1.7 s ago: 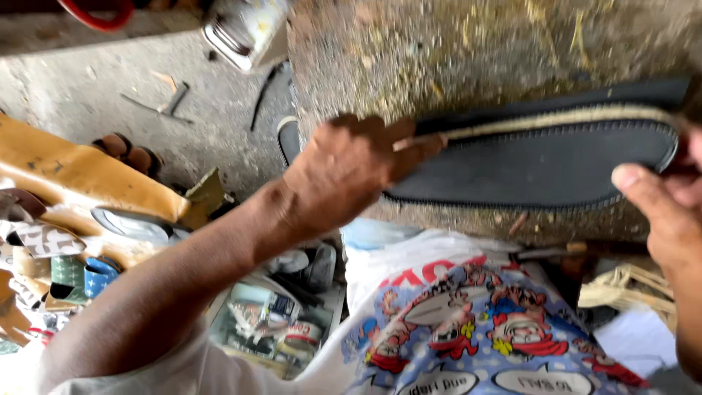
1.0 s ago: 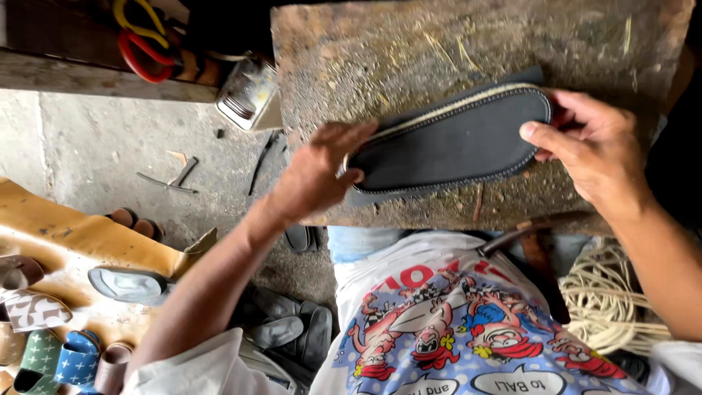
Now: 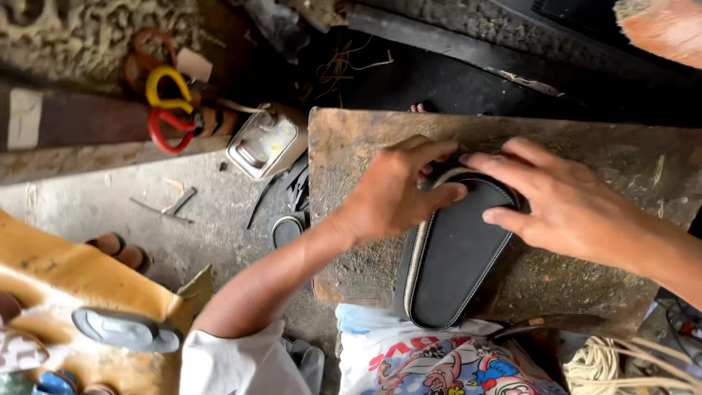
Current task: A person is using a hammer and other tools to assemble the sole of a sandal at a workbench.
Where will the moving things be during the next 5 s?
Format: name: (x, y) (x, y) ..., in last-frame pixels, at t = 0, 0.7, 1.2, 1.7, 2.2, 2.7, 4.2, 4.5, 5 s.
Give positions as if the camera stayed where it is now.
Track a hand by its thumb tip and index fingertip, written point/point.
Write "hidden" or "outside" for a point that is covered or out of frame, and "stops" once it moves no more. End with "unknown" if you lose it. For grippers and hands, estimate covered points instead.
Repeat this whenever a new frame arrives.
black sandal sole with rope trim: (455, 244) (466, 234) (461, 238) (458, 238) (439, 257) (416, 280) (426, 254) (418, 267) (392, 296)
left hand: (462, 193)/(459, 142) (464, 186)/(462, 153) (457, 180)/(461, 159) (458, 177)/(461, 160) (427, 281)/(397, 191) (405, 282)/(372, 198) (418, 258)/(422, 249) (428, 234)/(417, 213) (382, 266)/(375, 229)
right hand: (488, 219)/(467, 161) (487, 187)/(472, 152) (483, 189)/(467, 156) (480, 188)/(470, 153) (477, 230)/(461, 194) (457, 249)/(432, 218) (452, 208)/(415, 181) (456, 218)/(405, 194) (403, 266)/(394, 243)

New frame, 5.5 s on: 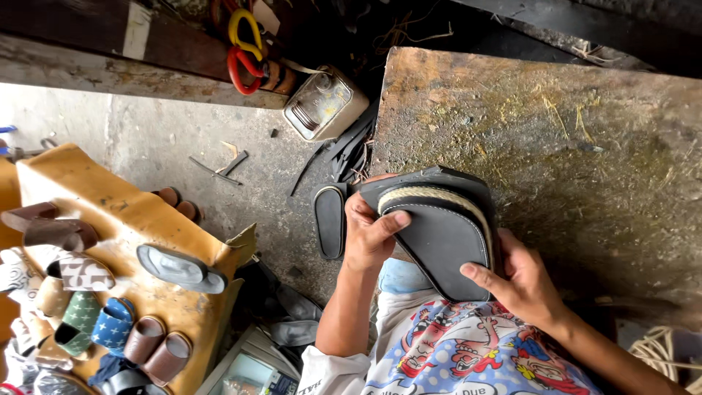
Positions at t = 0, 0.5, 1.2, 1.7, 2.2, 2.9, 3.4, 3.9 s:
black sandal sole with rope trim: (437, 233) (426, 210) (552, 195) (579, 225) (670, 225) (662, 210) (621, 223) (614, 238)
cobbler's hammer with wooden handle: (603, 307) (600, 307) (595, 307) (654, 351) outside outside outside (692, 264)
left hand: (405, 217)/(397, 181) (378, 182)/(369, 155) (513, 235)/(594, 172) (593, 235)/(620, 187) (670, 234)/outside (630, 282)/(677, 216) (601, 281)/(658, 238) (574, 288)/(626, 232)
right hand: (467, 269)/(473, 249) (476, 260)/(486, 210) (584, 331)/(605, 330) (630, 362)/(660, 342) (678, 311)/outside outside outside (678, 280)/outside

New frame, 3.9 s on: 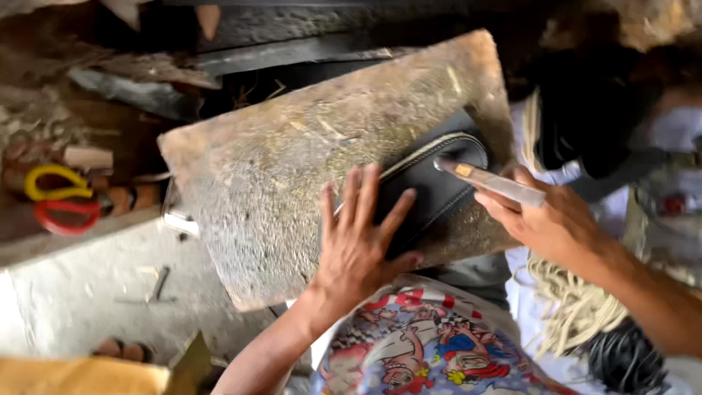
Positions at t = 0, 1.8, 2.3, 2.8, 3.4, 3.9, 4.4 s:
black sandal sole with rope trim: (411, 192) (435, 166) (444, 167) (458, 161) (418, 144) (426, 136) (413, 166)
cobbler's hammer with wooden handle: (485, 181) (445, 239) (535, 209) (549, 179) (512, 214) (579, 201) (505, 164)
left hand: (412, 246)/(409, 184) (401, 233)/(354, 179) (398, 233)/(354, 181) (459, 219)/(446, 144) (432, 205)/(404, 143) (432, 238)/(423, 179) (384, 255)/(332, 207)
right hand: (483, 199)/(499, 175) (482, 246)/(505, 243) (528, 223)/(539, 215) (532, 205)/(536, 167) (500, 252)/(472, 246) (557, 242)/(547, 227) (502, 196)/(516, 174)

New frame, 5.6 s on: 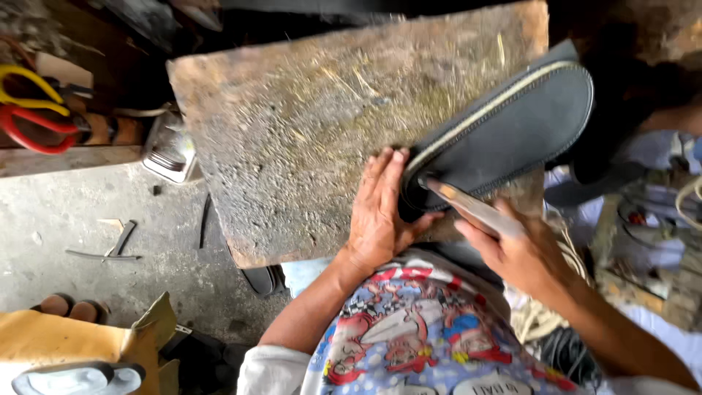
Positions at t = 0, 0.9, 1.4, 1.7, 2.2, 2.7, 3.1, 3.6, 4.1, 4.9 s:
black sandal sole with rope trim: (499, 134) (464, 164) (381, 170) (447, 198) (434, 200) (429, 198) (452, 205) (445, 191) (434, 182) (477, 188)
cobbler's hammer with wooden handle: (466, 206) (591, 211) (561, 227) (581, 240) (528, 272) (505, 253) (536, 262) (522, 233) (492, 193) (549, 258)
left hand: (441, 211)/(400, 148) (468, 258)/(443, 183) (358, 109)/(323, 96) (431, 173)/(403, 154) (478, 264)/(477, 211) (454, 250)/(455, 201) (454, 246)/(450, 193) (431, 212)/(449, 185) (419, 206)/(442, 182) (477, 215)/(484, 191)
right hand: (468, 229)/(494, 214) (560, 232)/(570, 218) (537, 243)/(543, 239) (549, 243)/(555, 212) (521, 266)/(522, 246) (501, 242)/(502, 233) (519, 263)/(529, 240) (501, 232)/(510, 212) (478, 193)/(487, 173) (518, 257)/(539, 243)

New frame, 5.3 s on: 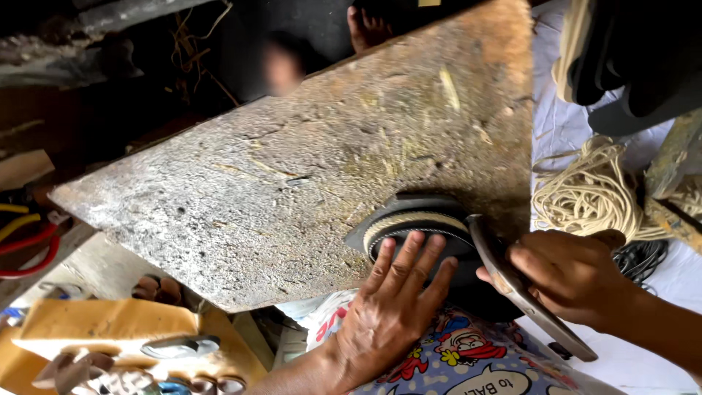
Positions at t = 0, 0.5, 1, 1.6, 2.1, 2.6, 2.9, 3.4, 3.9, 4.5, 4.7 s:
black sandal sole with rope trim: (444, 255) (422, 250) (418, 254) (443, 268) (465, 340) (415, 279) (424, 257) (426, 249) (405, 247) (388, 255) (393, 253)
cobbler's hammer with wooden handle: (516, 287) (463, 274) (434, 280) (565, 255) (675, 351) (542, 311) (543, 304) (515, 285) (511, 268) (530, 289) (504, 269)
left hand: (433, 289)/(453, 263) (417, 282)/(438, 260) (415, 285)/(433, 262) (414, 302)/(335, 250) (435, 350)/(376, 227) (476, 317)/(482, 277) (482, 280)/(484, 244) (487, 275)/(488, 236) (458, 263)/(480, 240) (436, 290)/(474, 279) (423, 291)/(462, 270)
right hand: (484, 276)/(517, 270) (466, 243)/(455, 231) (442, 238)/(425, 239) (504, 256)/(535, 246) (622, 326)/(616, 303) (518, 301)/(525, 291) (516, 292)/(526, 280) (491, 266)/(514, 272) (494, 251)/(514, 250) (499, 272)/(520, 270) (484, 260)/(512, 266)

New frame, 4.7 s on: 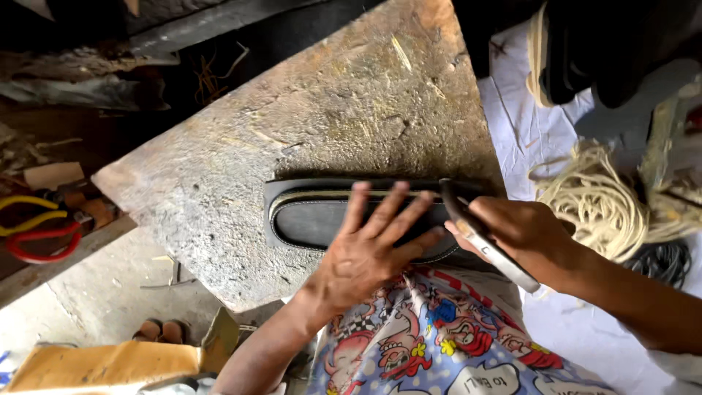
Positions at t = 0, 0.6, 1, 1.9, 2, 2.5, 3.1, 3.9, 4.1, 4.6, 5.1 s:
black sandal sole with rope trim: (373, 219) (400, 220) (392, 216) (397, 220) (395, 221) (390, 221) (399, 213) (385, 220) (389, 222) (436, 232) (382, 254)
cobbler's hammer with wooden handle: (480, 234) (540, 257) (502, 243) (523, 250) (504, 244) (470, 217) (476, 210) (393, 208) (368, 234) (532, 208) (582, 250)
left hand: (405, 256)/(434, 225) (423, 282)/(398, 219) (396, 246)/(396, 217) (395, 255)/(396, 222) (394, 256)/(396, 223) (386, 258)/(387, 222) (370, 247)/(396, 214) (373, 244)/(389, 215) (368, 254)/(390, 224) (385, 254)/(344, 223) (423, 220)/(436, 129)
right hand: (462, 229)/(487, 229) (509, 255)/(530, 242) (473, 240)/(482, 223) (491, 239)/(511, 232) (476, 232)/(476, 216) (440, 221)/(463, 214) (445, 209)/(467, 203) (396, 189)/(380, 183) (379, 229)/(358, 213) (480, 210)/(497, 179) (538, 249)/(547, 224)

